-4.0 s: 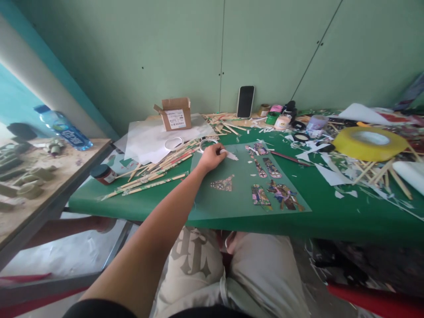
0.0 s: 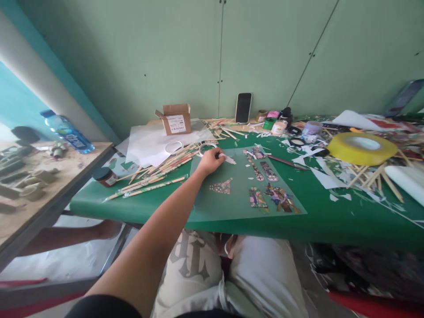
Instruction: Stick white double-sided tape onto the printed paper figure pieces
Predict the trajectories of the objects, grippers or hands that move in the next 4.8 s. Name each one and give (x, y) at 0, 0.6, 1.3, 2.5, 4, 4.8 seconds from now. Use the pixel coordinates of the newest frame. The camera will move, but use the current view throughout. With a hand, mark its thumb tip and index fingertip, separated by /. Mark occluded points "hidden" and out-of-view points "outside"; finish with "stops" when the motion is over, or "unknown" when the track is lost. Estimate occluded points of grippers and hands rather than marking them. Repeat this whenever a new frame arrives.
printed paper figure piece with white back: (228, 159) (229, 157) (233, 147) (231, 151) (233, 153) (234, 155)
left hand: (224, 158)/(224, 160) (226, 154)/(223, 157) (232, 139)/(228, 146) (233, 139)/(229, 149) (236, 148)/(233, 153) (237, 150)/(234, 157)

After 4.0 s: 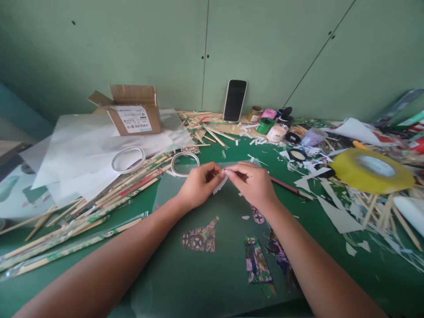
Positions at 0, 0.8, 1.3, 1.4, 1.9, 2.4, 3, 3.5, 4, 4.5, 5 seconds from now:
printed paper figure piece with white back: (221, 181) (223, 184) (222, 184) (222, 184) (223, 182) (224, 179) (219, 175) (221, 169) (221, 167) (225, 175) (226, 177)
right hand: (227, 171)/(222, 174) (229, 174)/(228, 182) (230, 176)/(228, 184) (229, 176)/(229, 184) (231, 176)/(230, 183) (250, 161)/(249, 169) (221, 176)/(226, 184) (226, 172)/(227, 176) (231, 170)/(222, 166) (228, 173)/(222, 174) (231, 175)/(224, 177)

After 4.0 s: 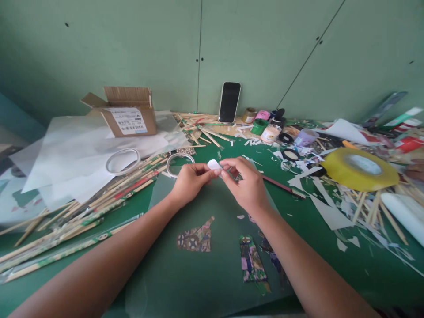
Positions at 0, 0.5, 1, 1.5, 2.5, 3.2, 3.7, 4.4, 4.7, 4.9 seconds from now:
printed paper figure piece with white back: (216, 167) (220, 175) (221, 177) (221, 176) (221, 177) (221, 178) (220, 176) (224, 179) (222, 175) (220, 171)
right hand: (225, 170)/(217, 166) (223, 173)/(217, 174) (225, 175)/(219, 177) (225, 175)/(219, 177) (225, 175)/(219, 178) (226, 179)/(218, 177) (226, 176)/(218, 175) (222, 170)/(221, 173) (227, 168)/(230, 171) (226, 174)/(225, 173)

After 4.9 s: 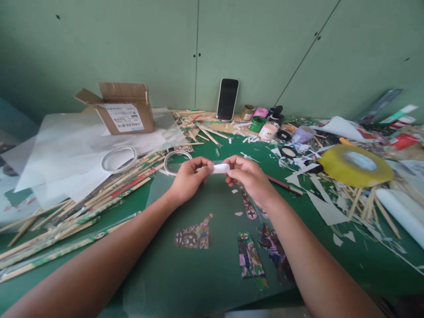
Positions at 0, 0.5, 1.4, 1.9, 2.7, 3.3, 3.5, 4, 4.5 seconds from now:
printed paper figure piece with white back: (218, 169) (215, 171) (215, 169) (216, 166) (217, 171) (218, 171) (219, 171) (218, 170) (222, 178)
left hand: (215, 168)/(213, 171) (213, 168)/(213, 172) (218, 170)/(214, 176) (224, 173)/(219, 176) (226, 172)/(212, 181) (225, 174)/(213, 181) (226, 173)/(213, 182) (222, 174)/(214, 181) (226, 181)/(219, 187)
right hand: (224, 171)/(223, 171) (221, 171)/(220, 176) (224, 164)/(218, 164) (224, 165)/(221, 166) (224, 174)/(219, 177) (224, 174)/(222, 180) (224, 174)/(221, 180) (242, 158)/(236, 158) (220, 167)/(221, 172)

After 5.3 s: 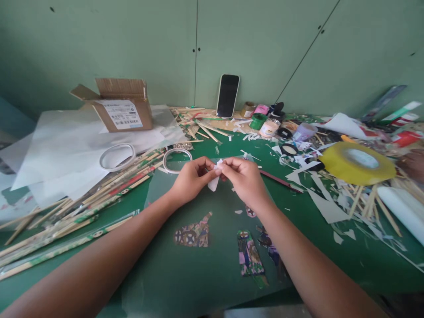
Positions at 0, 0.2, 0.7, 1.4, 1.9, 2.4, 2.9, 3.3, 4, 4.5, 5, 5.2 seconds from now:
printed paper figure piece with white back: (215, 175) (212, 173) (213, 178) (213, 181) (213, 182) (215, 176) (217, 173) (211, 157) (213, 154) (217, 168) (205, 161) (196, 164)
left hand: (226, 172)/(215, 174) (223, 168)/(213, 172) (225, 174)/(219, 176) (224, 177)/(219, 180) (224, 178)/(220, 180) (222, 174)/(217, 175) (226, 175)/(205, 178) (217, 160)/(201, 170) (214, 155)/(207, 163) (205, 153)/(208, 170) (179, 133)/(200, 162) (180, 130)/(197, 162)
right hand: (219, 163)/(218, 172) (227, 160)/(222, 160) (222, 170)/(217, 174) (222, 175)/(217, 178) (224, 175)/(219, 179) (252, 154)/(250, 155) (238, 158)/(234, 162) (268, 143)/(261, 141) (270, 145)/(263, 144) (265, 159)/(253, 152) (281, 158)/(273, 155) (277, 165)/(273, 159)

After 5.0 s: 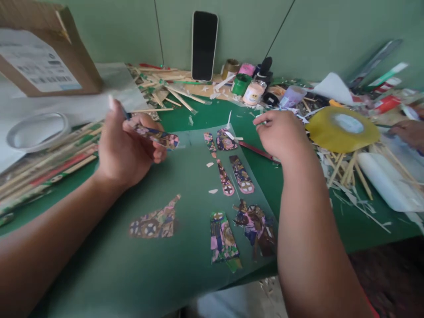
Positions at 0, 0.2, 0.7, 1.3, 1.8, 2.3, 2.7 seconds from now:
printed paper figure piece with white back: (154, 134) (142, 139) (148, 138) (172, 143) (204, 113) (217, 131) (213, 140)
dark red craft knife: (257, 151) (256, 148) (272, 163) (263, 151) hidden hidden hidden
left hand: (95, 85)/(147, 136) (99, 81)/(143, 136) (125, 96)/(150, 141) (148, 122)/(160, 140) (190, 160)/(198, 153) (201, 198)/(212, 192) (196, 193)/(182, 198)
right hand: (258, 130)/(250, 128) (254, 139)/(250, 134) (248, 139)/(241, 136) (201, 138)/(194, 145) (214, 109)/(220, 117) (224, 117)/(222, 119) (213, 127)/(209, 129)

